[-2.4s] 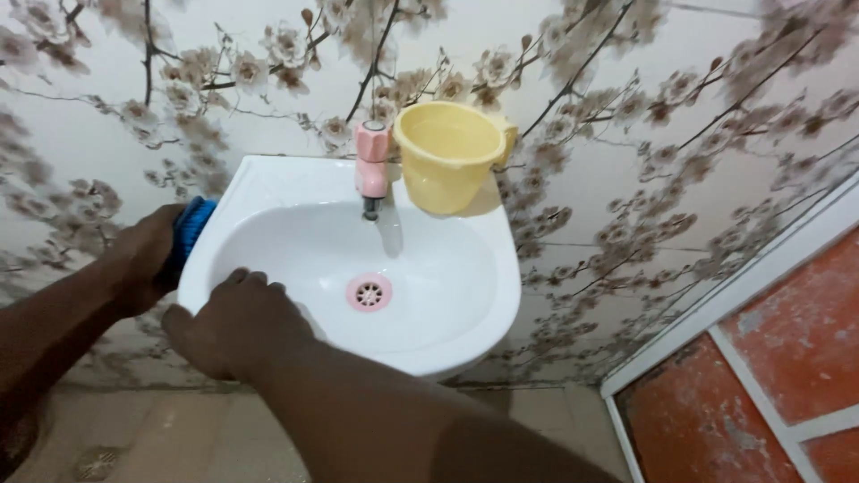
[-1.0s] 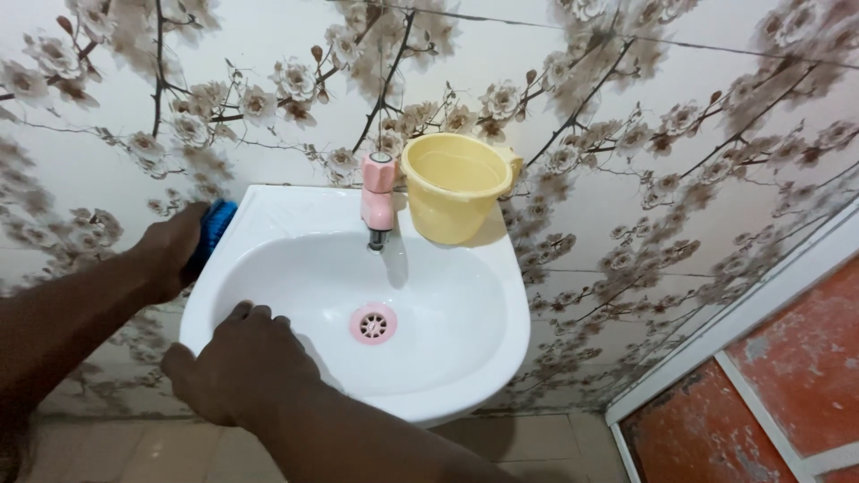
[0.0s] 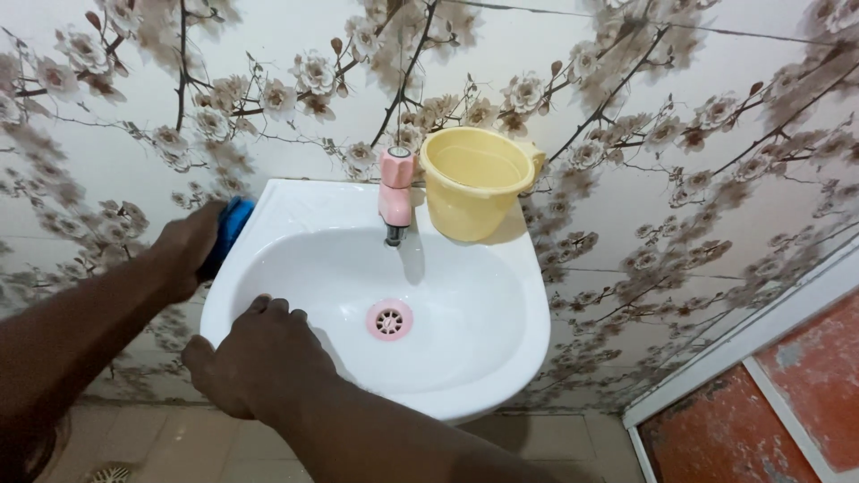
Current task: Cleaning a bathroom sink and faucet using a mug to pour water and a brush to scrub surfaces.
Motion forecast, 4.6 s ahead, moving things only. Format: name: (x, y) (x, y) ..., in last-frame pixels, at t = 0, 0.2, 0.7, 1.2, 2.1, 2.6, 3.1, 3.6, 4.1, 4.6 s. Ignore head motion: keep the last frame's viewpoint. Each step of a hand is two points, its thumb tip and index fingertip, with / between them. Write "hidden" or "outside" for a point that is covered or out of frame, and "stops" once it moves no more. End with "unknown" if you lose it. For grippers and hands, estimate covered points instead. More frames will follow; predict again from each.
blue scrub brush: (227, 231) (209, 267) (224, 231) (201, 282) (202, 275) (221, 229) (201, 276) (218, 226) (222, 232) (218, 235)
left hand: (219, 212)/(225, 222) (199, 245)/(216, 266) (218, 200)/(235, 226) (189, 255)/(222, 281) (189, 249)/(218, 270) (221, 201)/(240, 223) (182, 248)/(208, 265) (214, 191)/(236, 220) (232, 202)/(232, 209) (234, 196)/(235, 204)
right hand: (195, 346)/(268, 318) (189, 344)/(269, 317) (189, 346)/(271, 315) (192, 343)/(269, 315) (188, 342)/(267, 314) (189, 348)/(264, 315) (186, 336)/(270, 307) (198, 308)/(264, 307) (209, 301)/(272, 298) (208, 310)/(263, 304)

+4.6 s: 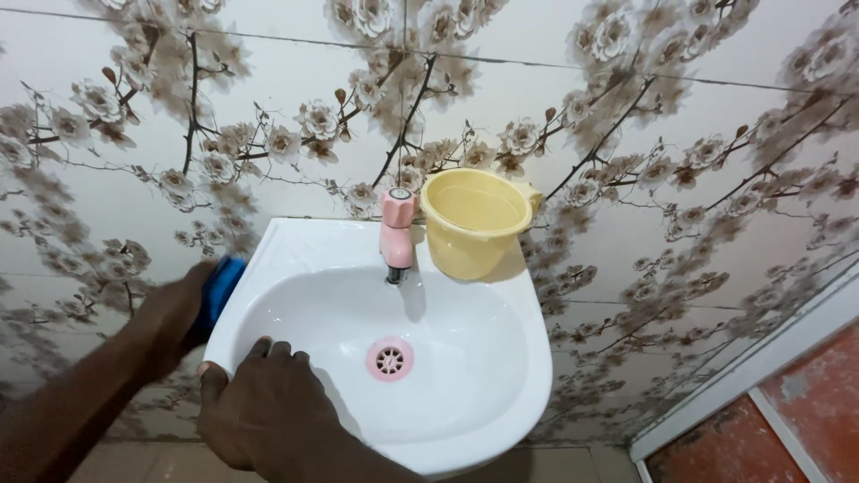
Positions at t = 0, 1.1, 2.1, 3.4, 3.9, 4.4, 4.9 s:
blue scrub brush: (219, 293) (234, 282) (223, 293) (214, 324) (235, 273) (209, 334) (228, 292)
left hand: (236, 254)/(237, 260) (225, 251)/(240, 279) (221, 276)/(229, 280) (232, 268)/(230, 255) (238, 268)/(230, 260) (203, 317)/(211, 311) (208, 286)/(210, 278)

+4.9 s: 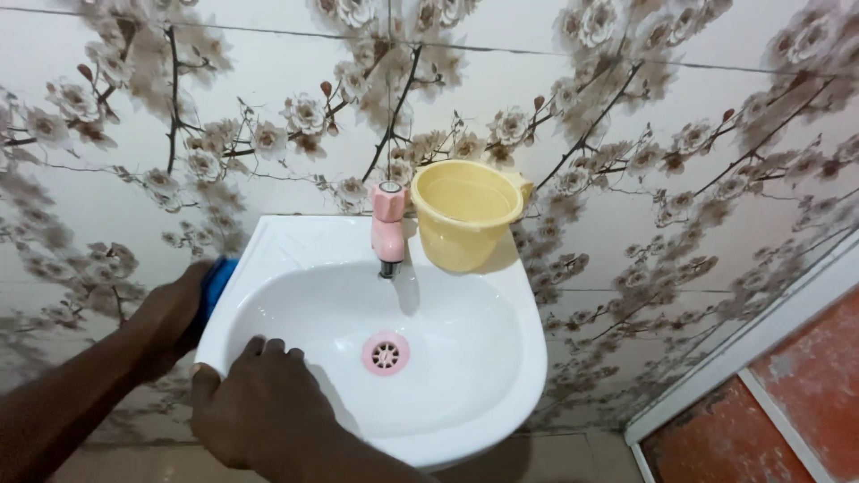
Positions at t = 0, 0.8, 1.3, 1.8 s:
blue scrub brush: (216, 290) (222, 270) (184, 380) (222, 262)
left hand: (194, 284)/(196, 276) (217, 247)/(232, 262) (205, 248)/(222, 283) (219, 237)/(231, 257)

